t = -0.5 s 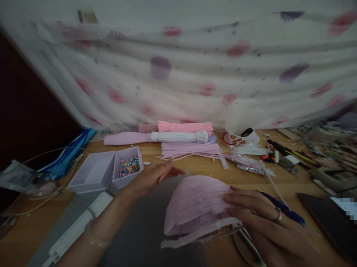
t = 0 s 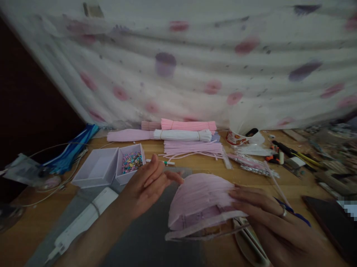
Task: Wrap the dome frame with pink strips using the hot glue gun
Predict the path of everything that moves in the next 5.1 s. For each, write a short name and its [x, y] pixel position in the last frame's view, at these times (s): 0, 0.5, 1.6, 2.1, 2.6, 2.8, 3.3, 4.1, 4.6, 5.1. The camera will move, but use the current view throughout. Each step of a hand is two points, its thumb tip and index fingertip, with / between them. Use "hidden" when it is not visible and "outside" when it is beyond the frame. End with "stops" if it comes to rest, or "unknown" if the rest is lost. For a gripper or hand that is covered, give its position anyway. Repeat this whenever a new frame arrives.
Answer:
pink strip-wrapped dome frame: [203, 205] [209, 207] [193, 165] [193, 171] [194, 175] [194, 177] [202, 175] [205, 179] [207, 180] [210, 170]
left hand: [159, 156]/[150, 186] [168, 199]/[158, 222] [155, 176]/[172, 178] [176, 189]/[167, 176] [182, 205]/[178, 216] [169, 191]/[163, 202] [158, 165]/[165, 174] [184, 180]/[182, 155] [179, 179]/[180, 194] [158, 173]/[156, 176]
right hand: [245, 211]/[230, 206] [236, 185]/[228, 177] [214, 163]/[222, 150] [218, 175]/[222, 160] [223, 179]/[223, 167] [224, 181]/[224, 168] [228, 180]/[230, 165] [224, 181]/[224, 168] [223, 180]/[221, 169] [235, 175]/[243, 162]

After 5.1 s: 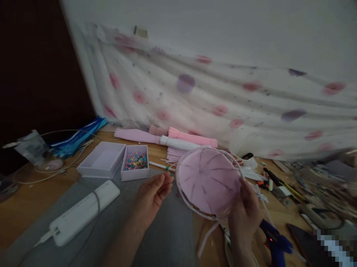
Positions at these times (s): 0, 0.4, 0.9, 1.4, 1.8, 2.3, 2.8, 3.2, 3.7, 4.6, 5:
pink strip-wrapped dome frame: [209, 182] [196, 181] [192, 199] [185, 205] stops
left hand: [170, 173]/[166, 176] [145, 178]/[146, 171] [133, 190]/[131, 190] [172, 197]/[170, 199] [159, 197]/[176, 209] unknown
right hand: [232, 190]/[240, 179] [207, 219]/[191, 213] [204, 252]/[196, 248] [201, 231]/[204, 203] [167, 219]/[159, 237] [173, 192]/[170, 205] [165, 197]/[152, 186] [221, 212]/[219, 198] [226, 222]/[220, 217] [220, 260]/[203, 252] [210, 249]/[200, 242]

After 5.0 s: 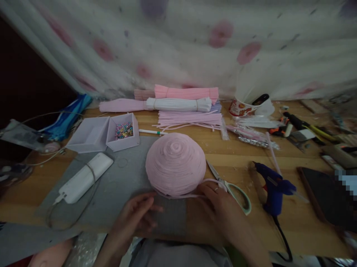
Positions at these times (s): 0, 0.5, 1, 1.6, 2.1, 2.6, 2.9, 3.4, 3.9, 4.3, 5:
pink strip-wrapped dome frame: [176, 165] [170, 157] [155, 143] [154, 139] [157, 139] [154, 135] [153, 133] [154, 134] [154, 136] [153, 137] [161, 138]
blue hot glue gun: [275, 185] [275, 185] [275, 185] [275, 185] [275, 185] [275, 185] [275, 185] [275, 185] [278, 182] [307, 206] [197, 186]
left hand: [157, 195]/[156, 195] [164, 196]/[163, 187] [141, 164]/[152, 164] [125, 156]/[137, 155] [130, 152]/[140, 151] [151, 155]/[152, 152] [158, 157]/[164, 156] [157, 156]/[161, 164] [155, 159]/[158, 162] [159, 162]/[159, 164] [169, 169]/[177, 173]
right hand: [203, 196]/[194, 191] [188, 187]/[179, 185] [182, 167]/[175, 167] [193, 157]/[191, 164] [188, 151]/[186, 159] [191, 157]/[185, 158] [192, 182]/[182, 183] [258, 191]/[251, 185] [264, 176]/[264, 187] [276, 191]/[260, 197] [183, 204]/[193, 192]

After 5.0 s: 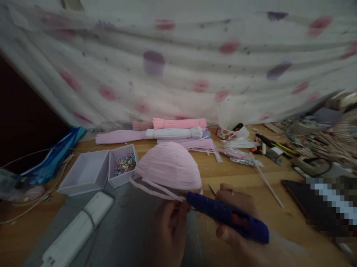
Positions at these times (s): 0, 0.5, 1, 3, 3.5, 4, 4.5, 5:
pink strip-wrapped dome frame: [167, 169] [168, 170] [167, 171] [171, 169] [169, 171] [169, 172] [165, 172] [178, 178]
blue hot glue gun: [229, 217] [226, 215] [227, 217] [268, 194] stops
left hand: [184, 201]/[190, 204] [186, 203]/[193, 206] [187, 202]/[194, 206] [189, 197]/[185, 202] [172, 198]/[186, 203] [171, 200]/[187, 206] [159, 200]/[176, 207] [168, 202]/[171, 210]
right hand: [220, 236]/[215, 223] [210, 236]/[212, 222] [211, 236]/[221, 225] [234, 214]/[240, 202] [207, 206]/[196, 206] [208, 193]/[209, 207] [199, 186]/[194, 194] [215, 195]/[212, 212]

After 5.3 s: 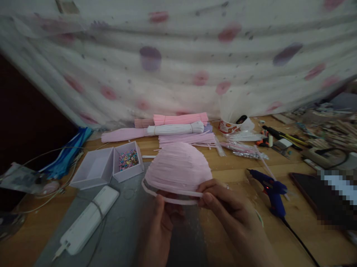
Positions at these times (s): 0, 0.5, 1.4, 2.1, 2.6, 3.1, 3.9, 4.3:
pink strip-wrapped dome frame: [178, 172] [181, 168] [177, 153] [177, 155] [175, 160] [171, 166] [172, 170] hidden
left hand: [165, 194]/[172, 192] [185, 183]/[176, 186] [169, 153]/[169, 156] [166, 155]/[166, 163] [157, 166]/[158, 173] [157, 176]/[150, 183] [155, 185]/[150, 187] unknown
right hand: [203, 194]/[199, 210] [216, 190]/[209, 196] [202, 173]/[199, 161] [201, 187]/[198, 180] [207, 187]/[201, 186] [217, 182]/[217, 197] [200, 182]/[201, 187] [260, 167]/[249, 182]

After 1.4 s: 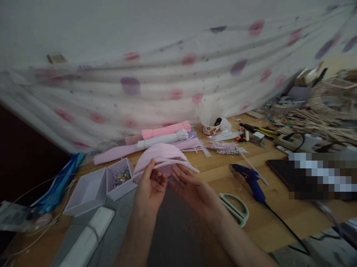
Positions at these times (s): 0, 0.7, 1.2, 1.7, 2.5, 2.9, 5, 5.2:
pink strip-wrapped dome frame: [161, 161] [161, 163] [159, 168] [157, 174] [158, 177] hidden [160, 166] [162, 166]
left hand: [154, 162]/[153, 165] [151, 166]/[151, 171] [145, 176]/[144, 182] [145, 186]/[139, 193] [145, 194]/[139, 197] unknown
right hand: [180, 174]/[179, 165] [180, 186]/[180, 181] [187, 186]/[185, 187] [196, 180]/[200, 194] [181, 182]/[183, 187] [226, 160]/[222, 175] unknown

